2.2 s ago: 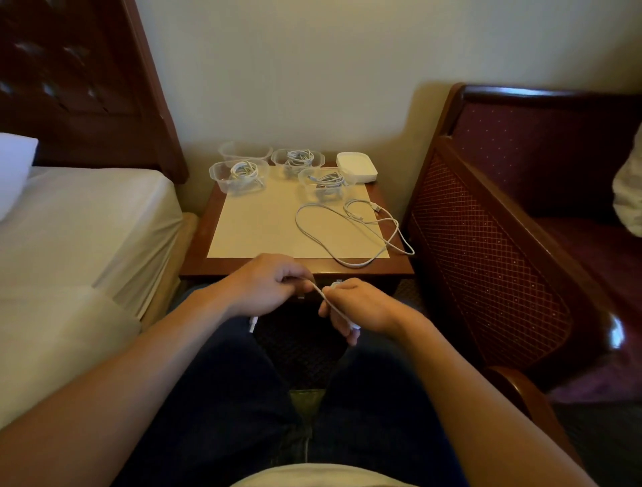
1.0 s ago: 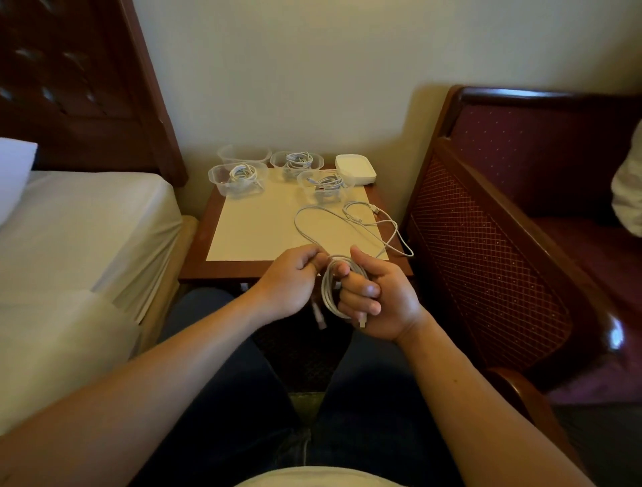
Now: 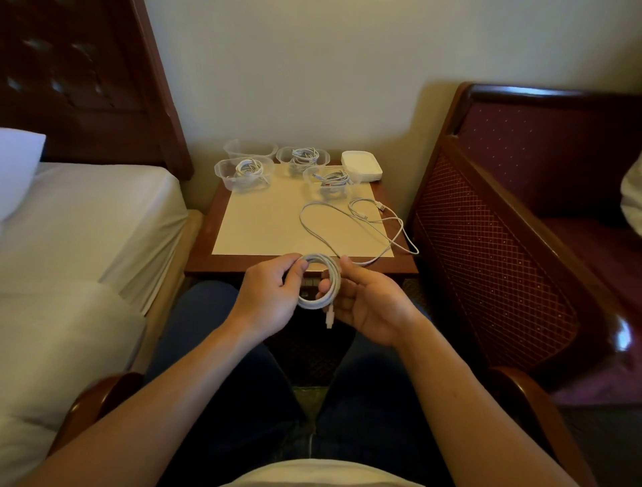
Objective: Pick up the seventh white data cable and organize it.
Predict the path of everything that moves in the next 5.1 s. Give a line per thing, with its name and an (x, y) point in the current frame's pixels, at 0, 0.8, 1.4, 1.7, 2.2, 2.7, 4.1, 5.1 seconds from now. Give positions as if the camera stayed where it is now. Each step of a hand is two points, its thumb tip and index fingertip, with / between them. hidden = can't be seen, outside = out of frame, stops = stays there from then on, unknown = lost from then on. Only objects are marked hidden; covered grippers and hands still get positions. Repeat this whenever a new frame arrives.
white data cable: (318, 282) (318, 285) (326, 286) (322, 280) (324, 256) (325, 255) (322, 279) (314, 250)
left hand: (301, 259)/(307, 275) (308, 266)/(310, 268) (316, 262)/(328, 268) (306, 255)/(316, 267) (309, 228)/(313, 231) (309, 232)/(309, 233) (298, 271)/(322, 274) (295, 244)/(310, 253)
right hand: (339, 259)/(315, 275) (328, 285)/(324, 280) (333, 283)/(332, 280) (323, 285)/(318, 279) (336, 287)/(324, 262) (331, 252)/(325, 261) (336, 272)/(325, 278) (323, 244)/(320, 260)

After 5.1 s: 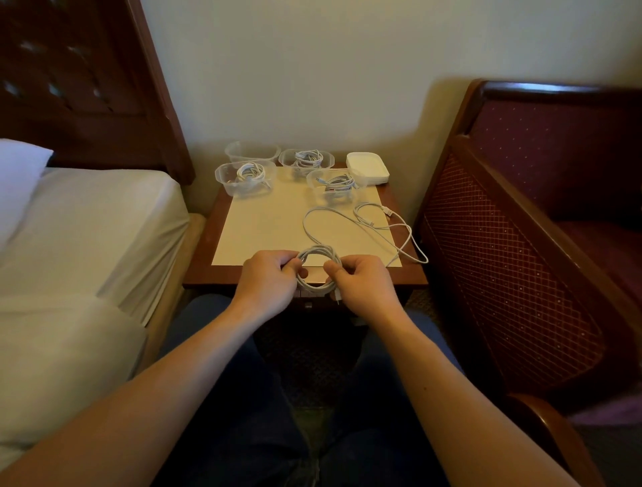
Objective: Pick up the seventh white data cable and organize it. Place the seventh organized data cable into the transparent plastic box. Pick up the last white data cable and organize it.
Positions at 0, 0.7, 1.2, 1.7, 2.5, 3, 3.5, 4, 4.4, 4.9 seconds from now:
white data cable: (318, 269) (286, 210) (285, 174) (257, 137) (244, 151) (244, 160) stops
white data cable: (367, 230) (367, 230) (367, 230) (367, 230) (367, 230) (367, 230) (367, 230) (358, 219) (359, 232) (328, 252)
left hand: (297, 260)/(313, 270) (264, 208)/(274, 200) (261, 209)/(256, 200) (273, 215)/(256, 197) (272, 215)/(255, 197) (272, 217)/(255, 201) (267, 222)/(266, 218) (296, 261)/(295, 247) (322, 270)/(324, 263) (219, 205)/(230, 211)
right hand: (327, 260)/(324, 276) (303, 205)/(294, 209) (293, 161)/(293, 171) (263, 129)/(264, 138) (251, 147)/(259, 146) (254, 157)/(262, 154) (277, 164)/(278, 164) (344, 276)/(346, 267) (344, 268)/(336, 269) (363, 266)/(358, 274)

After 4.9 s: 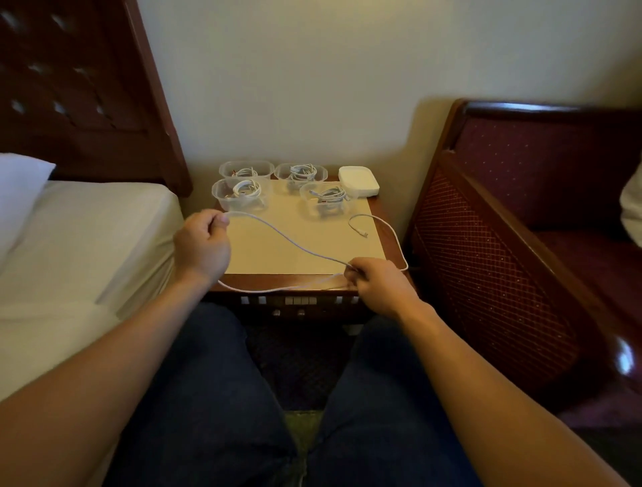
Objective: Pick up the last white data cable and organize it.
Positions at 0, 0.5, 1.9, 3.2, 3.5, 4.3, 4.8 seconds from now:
white data cable: (316, 256) (341, 294) (333, 315) (343, 308) (354, 308) (343, 300) (344, 307)
left hand: (215, 215)/(226, 220) (311, 275)/(324, 234) (301, 247)/(316, 244) (326, 309)/(332, 318) (343, 325)/(346, 340) (330, 300)/(341, 315) (337, 328)/(345, 338)
right hand: (352, 272)/(347, 279) (336, 257)/(327, 270) (312, 301)/(305, 318) (341, 258)/(322, 246) (355, 259)/(346, 252) (345, 248)/(315, 250) (333, 268)/(323, 268)

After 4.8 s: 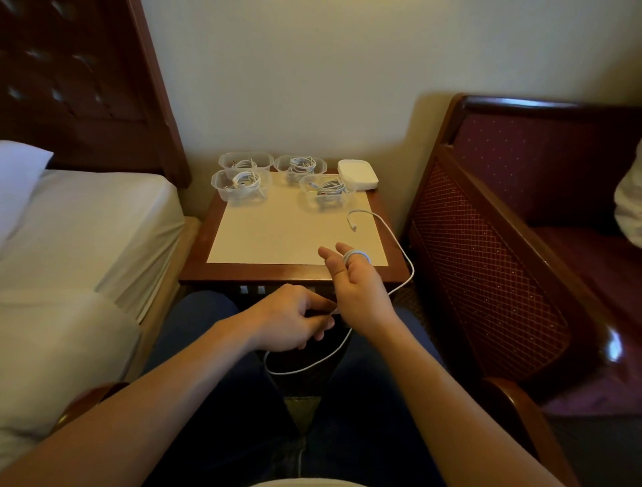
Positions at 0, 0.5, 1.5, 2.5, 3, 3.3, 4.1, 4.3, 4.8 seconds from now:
white data cable: (343, 296) (340, 303) (356, 276) (349, 268) (343, 320) (339, 304) (344, 298) (342, 310) (349, 277)
left hand: (336, 314)/(344, 324) (326, 301)/(316, 302) (331, 301)/(337, 306) (331, 297)/(339, 311) (325, 286)/(319, 281) (323, 267)/(330, 274) (325, 292)/(329, 294) (326, 260)/(322, 262) (336, 311)/(344, 315)
right hand: (332, 256)/(323, 257) (335, 286)/(334, 309) (334, 272)/(336, 273) (357, 232)/(334, 217) (330, 283)/(321, 333) (343, 255)/(304, 283) (327, 269)/(332, 320) (354, 250)/(317, 320) (367, 240)/(335, 236)

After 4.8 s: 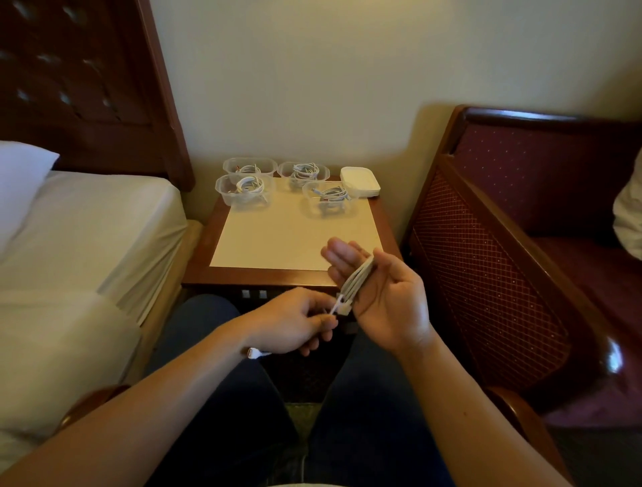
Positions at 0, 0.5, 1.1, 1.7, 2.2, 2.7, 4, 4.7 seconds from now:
white data cable: (352, 284) (352, 299) (326, 316) (313, 295) (308, 296) (310, 289) (316, 298) (319, 296)
left hand: (339, 317)/(346, 322) (317, 306)/(307, 310) (318, 273)/(319, 294) (294, 254)/(299, 270) (286, 256)/(291, 274) (288, 253)/(297, 267) (295, 289)/(316, 291) (289, 291)/(312, 256)
right hand: (371, 248)/(339, 243) (330, 301)/(328, 328) (340, 256)/(314, 313) (323, 264)/(297, 282) (325, 283)/(306, 288) (323, 287)/(323, 253) (339, 289)/(315, 274) (337, 285)/(317, 276)

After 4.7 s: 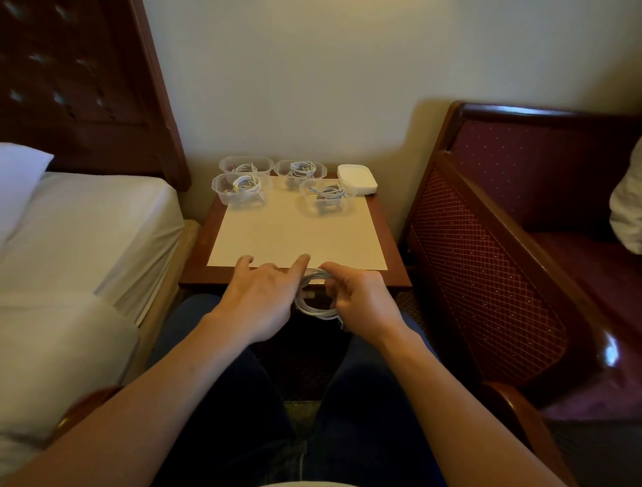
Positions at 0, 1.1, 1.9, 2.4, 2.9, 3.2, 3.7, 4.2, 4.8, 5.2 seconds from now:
white data cable: (317, 294) (313, 301) (320, 311) (326, 301) (324, 301) (329, 295) (313, 291) (309, 277) (313, 255) (300, 243)
left hand: (286, 289)/(309, 254) (302, 283)/(307, 281) (316, 287)/(319, 292) (320, 280)/(332, 289) (317, 280)/(327, 291) (323, 274)/(325, 289) (303, 267)/(313, 280) (301, 257)/(303, 263) (300, 246)/(307, 251) (281, 230)/(292, 235)
right hand: (334, 283)/(315, 274) (328, 293)/(320, 302) (323, 306)/(331, 301) (322, 292)/(334, 298) (327, 287)/(337, 296) (342, 283)/(349, 284) (336, 306)/(323, 290) (317, 277)/(317, 289) (330, 247)/(323, 250) (318, 238)/(307, 240)

